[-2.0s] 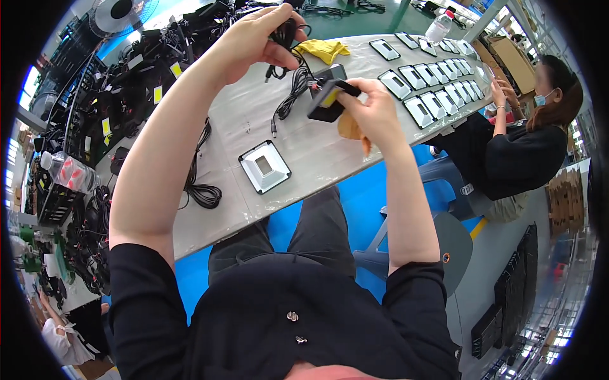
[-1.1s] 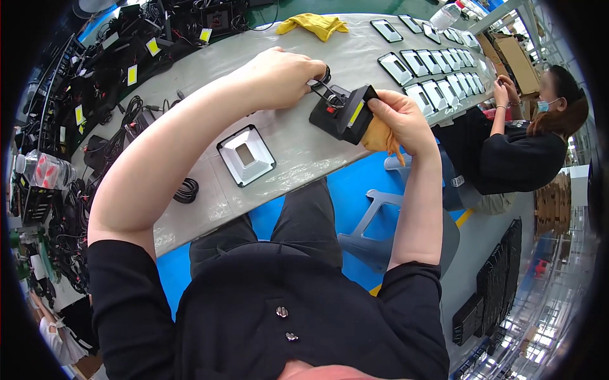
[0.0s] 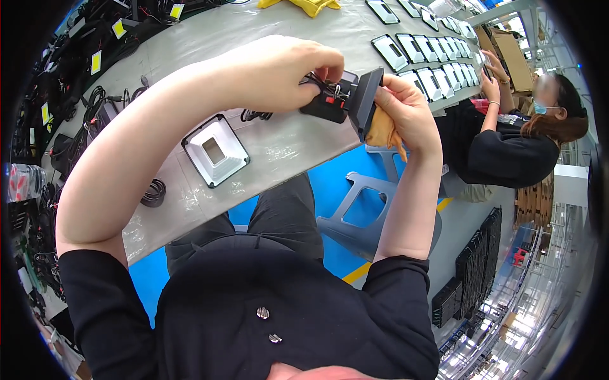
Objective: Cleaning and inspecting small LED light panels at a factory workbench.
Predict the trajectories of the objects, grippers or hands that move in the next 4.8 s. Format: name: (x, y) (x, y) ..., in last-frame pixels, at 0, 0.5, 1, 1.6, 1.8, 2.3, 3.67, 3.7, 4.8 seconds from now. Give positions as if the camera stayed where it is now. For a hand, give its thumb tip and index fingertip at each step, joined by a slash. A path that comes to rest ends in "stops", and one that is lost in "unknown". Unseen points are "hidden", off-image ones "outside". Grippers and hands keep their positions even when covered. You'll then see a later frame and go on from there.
black LED lamp housing with cable: (365, 104) (364, 100) (363, 88) (361, 74) (367, 71) (343, 36) outside (447, 36) (411, 286)
black LED lamp housing with cable: (329, 99) (329, 99) (339, 85) (333, 79) (338, 81) (335, 82) (538, 322) (525, 351) outside
orange cloth: (383, 130) (381, 125) (381, 122) (387, 120) (386, 118) (374, 106) (482, 246) (479, 262) (506, 308)
left hand: (314, 85)/(326, 76) (314, 81)/(328, 83) (320, 87)/(335, 74) (331, 97)/(327, 65) (317, 101)/(315, 63) (339, 69)/(327, 58) outside/(359, 28) outside/(370, 34) outside/(328, 223)
right hand: (376, 87)/(363, 81) (369, 85)/(356, 81) (369, 78)/(357, 77) (378, 71)/(362, 74) (378, 73)/(363, 77) (380, 56)/(362, 50) (534, 150)/(550, 137) (542, 165)/(556, 156) (379, 319)/(406, 304)

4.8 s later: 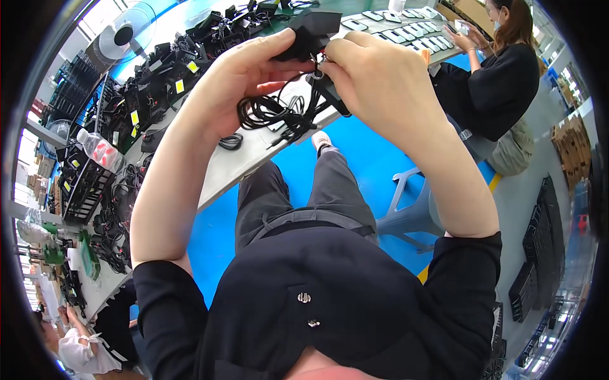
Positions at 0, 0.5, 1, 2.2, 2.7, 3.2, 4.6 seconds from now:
black LED lamp housing with cable: (310, 34) (300, 49) (292, 73) (264, 111) (198, 138) (158, 170) (258, 147)
black LED lamp housing with cable: (333, 95) (324, 132) (346, 133) (315, 177) (369, 148) (314, 47) (302, 65)
orange cloth: (425, 57) (381, 130) (376, 141) (360, 186) (402, 148) (327, 52) (263, 132)
left hand: (282, 31)/(301, 46) (245, 51)/(300, 60) (252, 82)/(290, 82) (282, 138)/(292, 131) (211, 179)/(215, 122) (132, 212)/(155, 131) (274, 181)/(219, 119)
right hand: (331, 66)/(338, 60) (329, 86)/(332, 89) (330, 98)/(343, 97) (306, 157)/(303, 145) (341, 124)/(346, 126) (306, 29)/(315, 32) (285, 139)/(266, 128)

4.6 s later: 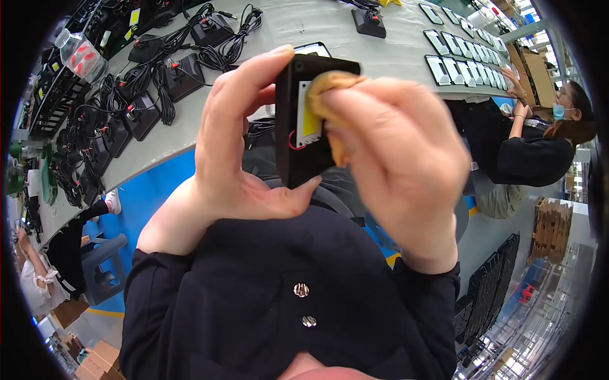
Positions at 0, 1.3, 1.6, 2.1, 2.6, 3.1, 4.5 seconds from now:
black LED lamp housing with cable: (312, 119) (306, 98) (337, 109) (354, 88) (305, 57) (304, 62) (333, 37)
orange cloth: (332, 103) (440, 178) (410, 160) (380, 145) (350, 81) (343, 86) (361, 63)
white reflector panel with black rim: (312, 50) (312, 50) (312, 50) (312, 50) (293, 66) (290, 69) hidden
left hand: (310, 171)/(269, 50) (293, 170)/(251, 18) (328, 171)/(298, 42) (339, 100)/(347, 111) (312, 88)/(285, 26) (309, 93)/(283, 28) (325, 46)/(324, 24)
right hand: (356, 126)/(347, 102) (465, 157)/(458, 111) (323, 163)/(330, 120) (373, 116)/(393, 126) (328, 49)/(349, 73) (321, 54)/(342, 75) (343, 28)/(357, 40)

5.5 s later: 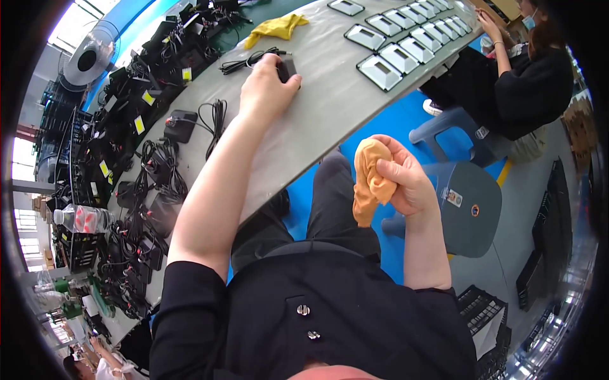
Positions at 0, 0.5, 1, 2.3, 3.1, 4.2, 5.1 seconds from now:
black LED lamp housing with cable: (285, 68) (280, 157) (295, 188) (293, 189) (327, 235) (425, 147) (265, 156)
orange cloth: (371, 179) (292, 180) (329, 204) (303, 207) (383, 242) (424, 214) (291, 143)
white reflector panel with black rim: (379, 72) (379, 72) (379, 72) (379, 72) (379, 72) (342, 95) (254, 167)
left hand: (297, 75)/(277, 60) (224, 183)/(266, 118) (257, 213)/(282, 140) (254, 164)/(298, 158) (333, 209)/(341, 164) (342, 114)/(320, 69) (276, 178)/(229, 131)
right hand: (381, 160)/(369, 138) (297, 186)/(293, 161) (326, 209)/(316, 189) (328, 218)/(302, 199) (359, 228)/(331, 204) (436, 160)/(422, 147) (278, 147)/(278, 140)

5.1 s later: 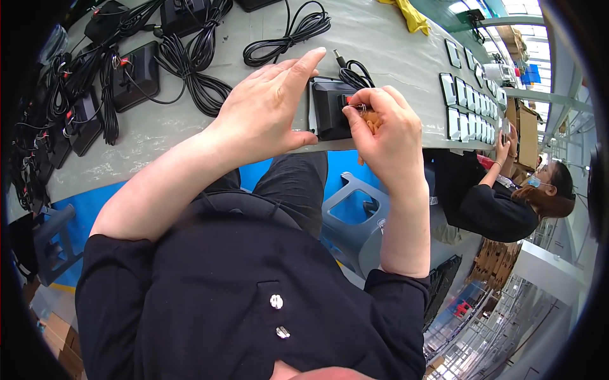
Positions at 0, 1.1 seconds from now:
black LED lamp housing with cable: (333, 108) (363, 127)
orange cloth: (369, 121) (392, 127)
left hand: (309, 130)/(322, 50) (351, 130)/(353, 106)
right hand: (351, 111)/(358, 106) (375, 116)/(379, 99)

